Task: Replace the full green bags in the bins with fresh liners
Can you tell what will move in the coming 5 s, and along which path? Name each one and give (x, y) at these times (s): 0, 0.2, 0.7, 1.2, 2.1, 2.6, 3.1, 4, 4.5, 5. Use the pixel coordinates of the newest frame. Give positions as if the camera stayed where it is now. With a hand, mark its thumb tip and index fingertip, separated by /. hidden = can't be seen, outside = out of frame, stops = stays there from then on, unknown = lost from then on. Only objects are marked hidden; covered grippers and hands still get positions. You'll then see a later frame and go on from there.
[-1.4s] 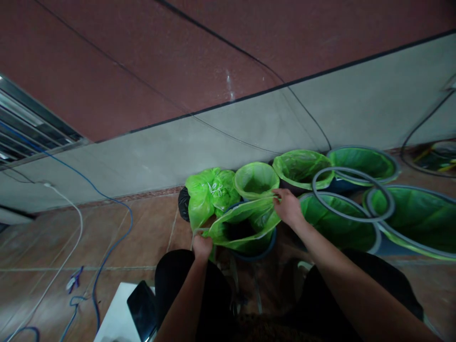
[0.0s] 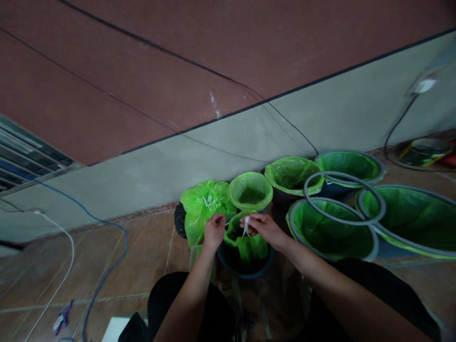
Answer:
filled green drawstring bag: (246, 241) (246, 245) (247, 243) (250, 255) (248, 245) (245, 246) (239, 243) (248, 248) (248, 240) (246, 240)
left hand: (226, 218)/(228, 218) (231, 224)/(222, 216) (223, 214)/(227, 220) (248, 219)/(249, 219) (252, 227)/(252, 235) (252, 234)/(252, 242) (245, 226)/(245, 232) (246, 228)/(251, 228) (234, 224)/(237, 227) (239, 220)/(240, 224)
right hand: (244, 218)/(241, 223) (246, 218)/(243, 224) (247, 216)/(246, 223) (236, 232)/(240, 237) (244, 218)/(242, 218) (248, 210)/(251, 204) (246, 244)/(251, 252) (246, 230)/(245, 231) (263, 222)/(263, 230) (251, 216)/(252, 220)

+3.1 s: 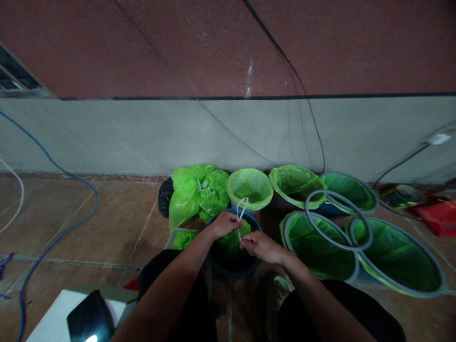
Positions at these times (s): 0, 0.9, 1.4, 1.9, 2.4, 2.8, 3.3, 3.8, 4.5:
filled green drawstring bag: (234, 241) (242, 248) (241, 239) (243, 240) (243, 244) (243, 246) stops
left hand: (243, 225)/(242, 230) (245, 227)/(249, 228) (230, 219)/(231, 222) (239, 217)/(239, 222) (252, 226)/(249, 229) (248, 223)/(247, 227) (247, 221)/(244, 230) (245, 218)/(244, 229) (242, 224)/(245, 228)
right hand: (241, 244)/(245, 253) (245, 230)/(243, 230) (261, 224)/(259, 233) (256, 217)/(254, 220) (258, 211)/(253, 209) (246, 230)/(243, 224) (244, 229)/(245, 222) (245, 229)/(245, 218) (248, 231)/(247, 225)

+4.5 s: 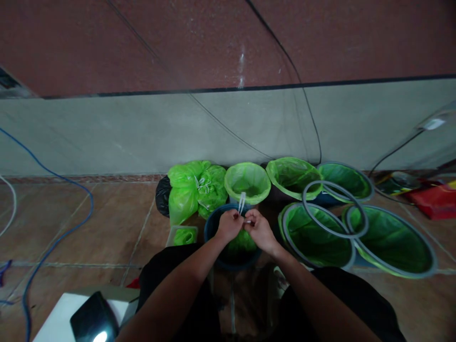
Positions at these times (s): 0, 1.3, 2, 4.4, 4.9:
filled green drawstring bag: (241, 242) (240, 246) (242, 238) (189, 185) (172, 172)

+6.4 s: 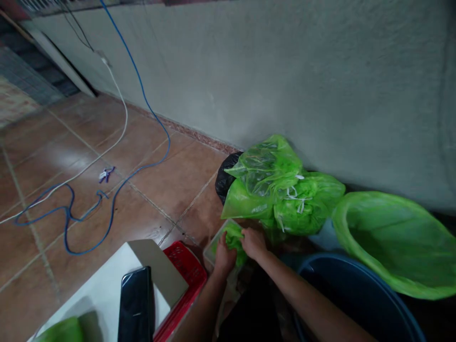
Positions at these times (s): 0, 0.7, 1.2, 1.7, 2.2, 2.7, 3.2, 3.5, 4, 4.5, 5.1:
left hand: (231, 250)/(226, 232) (208, 285)/(237, 239) unknown

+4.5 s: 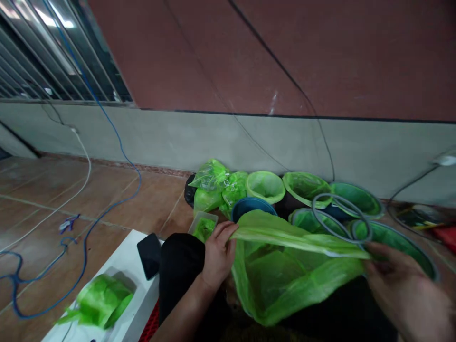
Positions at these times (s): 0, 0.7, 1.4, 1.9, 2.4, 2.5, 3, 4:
empty green bin liner: (285, 266) (266, 273) (284, 273) (278, 266) (276, 256) (275, 256) (254, 251) (276, 238)
left hand: (232, 238)/(242, 228) (230, 231)/(236, 224) (247, 237)/(256, 231) (221, 235)/(230, 222) (211, 229)/(219, 219) (211, 229)/(220, 219) (240, 239)/(250, 223) (219, 226)/(223, 216)

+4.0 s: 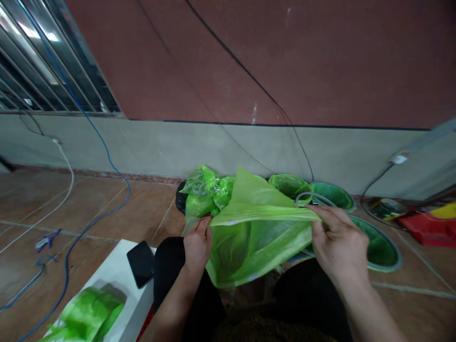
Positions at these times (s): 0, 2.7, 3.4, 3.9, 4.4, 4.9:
empty green bin liner: (256, 231) (239, 238) (229, 204) (227, 203) (247, 208) (248, 216)
right hand: (313, 217)/(304, 207) (255, 214)/(257, 210) (251, 226)/(254, 225) unknown

